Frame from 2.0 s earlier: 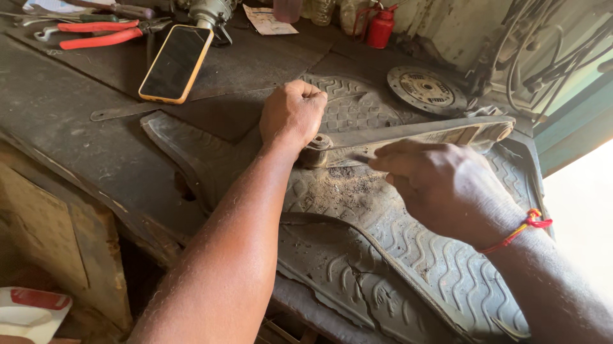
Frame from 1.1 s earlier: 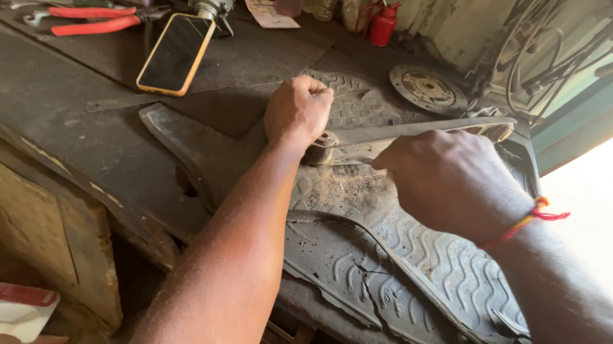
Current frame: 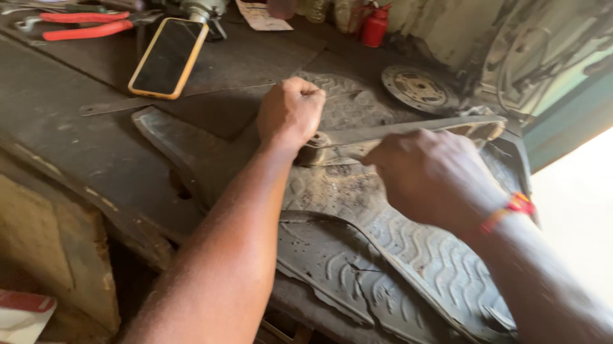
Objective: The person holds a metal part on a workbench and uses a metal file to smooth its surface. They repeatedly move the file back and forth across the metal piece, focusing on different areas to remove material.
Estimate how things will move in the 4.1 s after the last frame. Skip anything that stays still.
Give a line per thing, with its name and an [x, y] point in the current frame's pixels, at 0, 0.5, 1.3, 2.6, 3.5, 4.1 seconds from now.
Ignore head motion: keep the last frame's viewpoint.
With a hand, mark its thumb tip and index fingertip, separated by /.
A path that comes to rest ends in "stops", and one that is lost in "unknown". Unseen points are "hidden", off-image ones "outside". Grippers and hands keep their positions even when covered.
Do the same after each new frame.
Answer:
flat metal file: [355, 158] [345, 153] [343, 155] [349, 165] [366, 162] [365, 156]
right hand: [390, 163]/[366, 162] [378, 156]/[356, 156] [380, 163]/[356, 160] [379, 178]/[354, 172] [402, 172]/[374, 165] [403, 164]/[385, 161]

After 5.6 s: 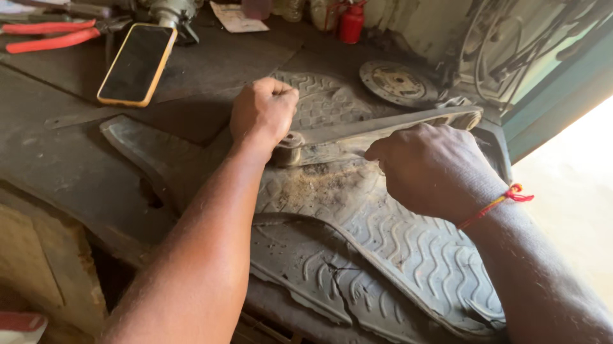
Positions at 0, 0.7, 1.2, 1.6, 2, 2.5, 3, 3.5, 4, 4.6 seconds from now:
flat metal file: [357, 153] [348, 149] [362, 155] [364, 150] [363, 147] [365, 146] [373, 146] [369, 148] [365, 152] [361, 148]
right hand: [396, 163]/[369, 156] [382, 156]/[361, 154] [390, 157]/[376, 157] [394, 154]/[381, 154] [399, 154]/[383, 154] [402, 155]/[377, 148] [398, 152]/[383, 147] [403, 152]/[382, 150] [403, 158]/[378, 157] [403, 155]/[373, 152]

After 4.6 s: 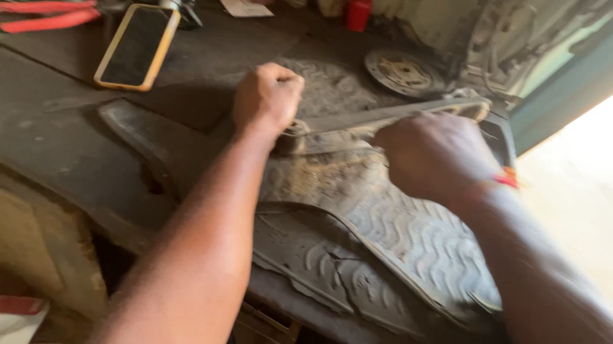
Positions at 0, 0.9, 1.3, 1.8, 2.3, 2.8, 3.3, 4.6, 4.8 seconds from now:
flat metal file: [367, 140] [368, 142] [371, 143] [366, 143] [366, 142] [365, 138] [362, 142] [379, 143] [387, 146]
right hand: [409, 148]/[379, 144] [400, 142]/[382, 142] [386, 152]/[378, 146] [391, 143]/[377, 144] [391, 147]/[379, 147] [387, 144]/[381, 142] [388, 148]/[378, 151] [392, 153]/[386, 146] [405, 154]/[393, 142]

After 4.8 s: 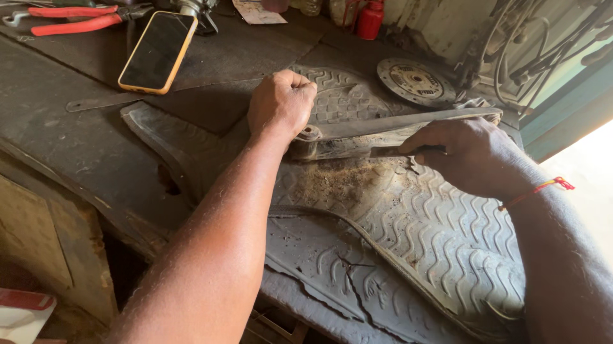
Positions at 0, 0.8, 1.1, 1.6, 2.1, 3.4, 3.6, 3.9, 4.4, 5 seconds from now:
flat metal file: [397, 151] [378, 143] [366, 147] [348, 153] [346, 160] [359, 149] [337, 147] [334, 150] [326, 148] [331, 150]
right hand: [414, 160]/[402, 147] [405, 150]/[396, 143] [387, 152]/[374, 147] [372, 159]/[358, 152] [376, 169]/[355, 162] [392, 151]/[367, 146] [374, 149]/[344, 148] [374, 159]/[344, 149] [362, 157]/[337, 144] [370, 156]/[343, 149]

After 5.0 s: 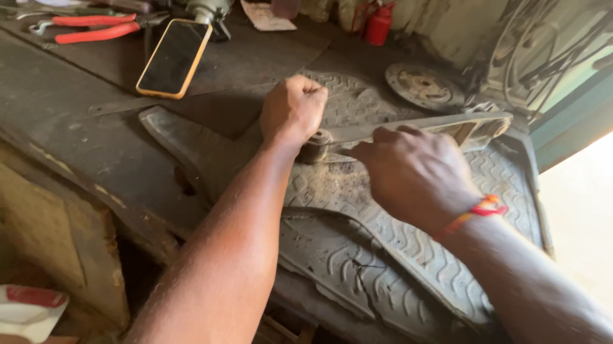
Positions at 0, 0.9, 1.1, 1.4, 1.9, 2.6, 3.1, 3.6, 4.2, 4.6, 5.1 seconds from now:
flat metal file: [344, 152] [343, 154] [343, 153] [346, 152] [342, 149] [378, 149] [393, 147] [393, 152] [388, 148] [396, 155] [393, 156]
right hand: [382, 158]/[355, 152] [378, 174]/[350, 159] [381, 165]/[346, 152] [379, 173]/[353, 157] [366, 163]/[354, 155] [395, 156]/[389, 151] [413, 153]/[404, 151] [421, 152]/[409, 157] [419, 154]/[403, 152] [420, 170]/[396, 153] [414, 171]/[404, 157]

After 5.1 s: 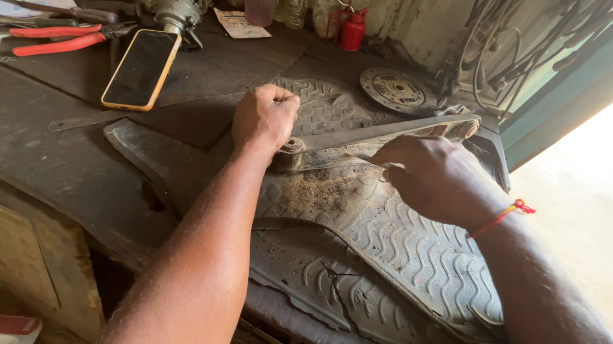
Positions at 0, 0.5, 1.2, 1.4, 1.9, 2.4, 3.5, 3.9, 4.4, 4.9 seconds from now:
flat metal file: [371, 161] [378, 171] [390, 134] [408, 131] [400, 149] [398, 158] [411, 151] [407, 153] stops
right hand: [391, 175]/[382, 161] [381, 173]/[362, 156] [392, 159]/[382, 125] [378, 137]/[376, 130] [375, 158]/[370, 144] [377, 166]/[371, 154] [394, 156]/[390, 149] stops

